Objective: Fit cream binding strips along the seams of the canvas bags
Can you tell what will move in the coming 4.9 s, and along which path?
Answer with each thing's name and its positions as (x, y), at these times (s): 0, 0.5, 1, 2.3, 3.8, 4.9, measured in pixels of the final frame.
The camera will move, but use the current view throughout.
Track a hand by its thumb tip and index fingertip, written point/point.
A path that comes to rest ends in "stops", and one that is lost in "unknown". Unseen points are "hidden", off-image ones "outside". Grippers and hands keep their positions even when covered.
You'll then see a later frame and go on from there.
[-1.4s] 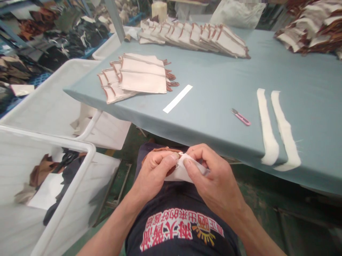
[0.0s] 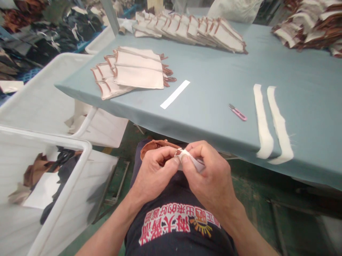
cream canvas bag with brown lining and binding: (183, 159) (181, 160) (188, 174) (191, 182) (195, 190) (188, 194)
left hand: (180, 158)/(183, 166) (175, 159)/(183, 166) (172, 163)/(178, 172) (182, 160)/(192, 174) (193, 163)/(189, 166) (176, 172)/(194, 170)
right hand: (187, 156)/(188, 163) (185, 154)/(190, 161) (178, 158)/(186, 166) (186, 162)/(200, 158) (193, 157)/(206, 161) (191, 169)/(192, 172)

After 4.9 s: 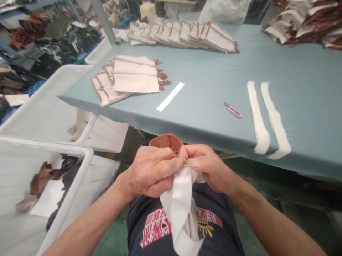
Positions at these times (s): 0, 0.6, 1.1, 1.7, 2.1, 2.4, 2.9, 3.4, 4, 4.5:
cream canvas bag with brown lining and binding: (181, 191) (178, 188) (176, 193) (179, 191) (178, 186) (172, 187) (168, 182) (167, 188) (152, 183) (147, 187)
left hand: (170, 170)/(187, 167) (174, 160)/(166, 173) (179, 161)/(167, 176) (185, 167)/(161, 169) (177, 163)/(152, 173) (166, 158)/(145, 169) (163, 162)/(147, 180) (161, 170)/(148, 191) (138, 181)/(120, 192) (133, 214)/(113, 194)
right hand: (182, 166)/(185, 170) (189, 164)/(191, 173) (183, 167)/(185, 175) (186, 163)/(185, 172) (176, 158)/(184, 165) (170, 153)/(176, 159) (158, 177)/(177, 174) (170, 201)/(178, 194) (162, 213)/(168, 203) (167, 174)/(161, 158)

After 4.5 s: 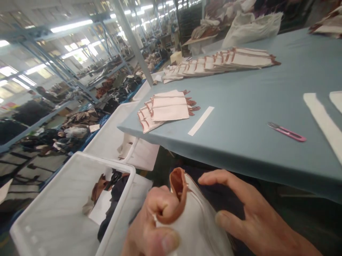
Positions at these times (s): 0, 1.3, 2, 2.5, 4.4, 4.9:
cream canvas bag with brown lining and binding: (193, 220) (219, 229) (225, 223) (225, 210) (119, 146) (122, 147)
left hand: (189, 246)/(162, 218) (201, 217)/(191, 230) (219, 205)/(219, 221) (218, 197)/(221, 208) (105, 139)/(103, 137) (154, 99)/(152, 98)
right hand: (210, 208)/(201, 189) (214, 214)/(220, 225) (222, 191)/(241, 219) (237, 196)/(230, 207) unknown

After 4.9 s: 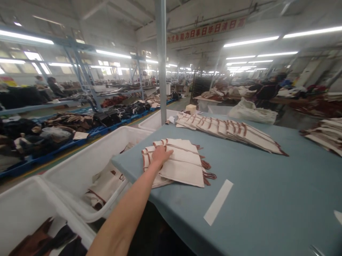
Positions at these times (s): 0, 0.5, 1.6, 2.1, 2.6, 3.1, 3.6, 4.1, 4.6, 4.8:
cream canvas bag with brown lining: (183, 168) (194, 153) (184, 233) outside hidden hidden outside outside outside outside
left hand: (172, 147)/(169, 144) (187, 171)/(187, 172) unknown

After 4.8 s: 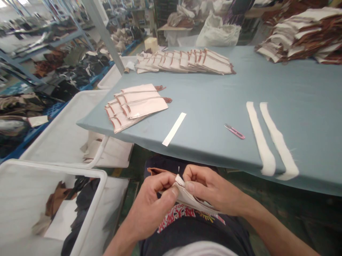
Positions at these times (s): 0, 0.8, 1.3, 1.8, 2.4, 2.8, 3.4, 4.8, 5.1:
cream canvas bag with brown lining: (186, 195) (189, 195) (186, 198) (182, 191) (196, 197) (188, 194) (179, 181) (173, 192) (171, 188)
left hand: (177, 188)/(180, 199) (182, 183)/(181, 195) (180, 186)/(180, 196) (187, 190)/(182, 193) (184, 182)/(181, 187) (179, 181)/(175, 191) (178, 181)/(177, 198) (170, 175)/(167, 189) (162, 171)/(159, 188)
right hand: (180, 186)/(190, 190) (190, 187)/(194, 193) (189, 189)/(193, 198) (188, 187)/(192, 198) (186, 179)/(193, 187) (185, 180)/(191, 189) (184, 183)/(186, 184) (169, 181)/(175, 187) (169, 168)/(173, 171)

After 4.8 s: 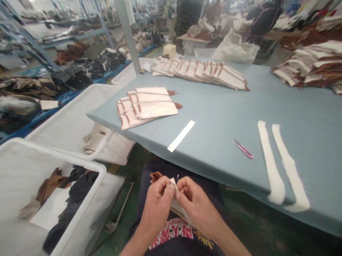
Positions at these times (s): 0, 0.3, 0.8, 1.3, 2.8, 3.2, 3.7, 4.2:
cream canvas bag with brown lining: (175, 201) (172, 196) (169, 192) (180, 183) (194, 175) (200, 183) (201, 173) (194, 182)
cream binding strip: (181, 136) (181, 136) (180, 133) (185, 135) (192, 146) (197, 148) (206, 143) (221, 130)
left hand: (174, 181)/(169, 197) (165, 175)/(160, 193) (159, 169)/(158, 181) (177, 150)/(180, 154) (191, 153)/(190, 162) (194, 153)/(194, 160) (197, 144)/(193, 151) (192, 140)/(190, 153)
right hand: (173, 188)/(177, 195) (173, 173)/(176, 178) (174, 145)/(175, 149) (190, 137)/(189, 145) (198, 150)/(197, 158) (207, 145)/(203, 154) (213, 138)/(211, 144) (230, 126)/(231, 131)

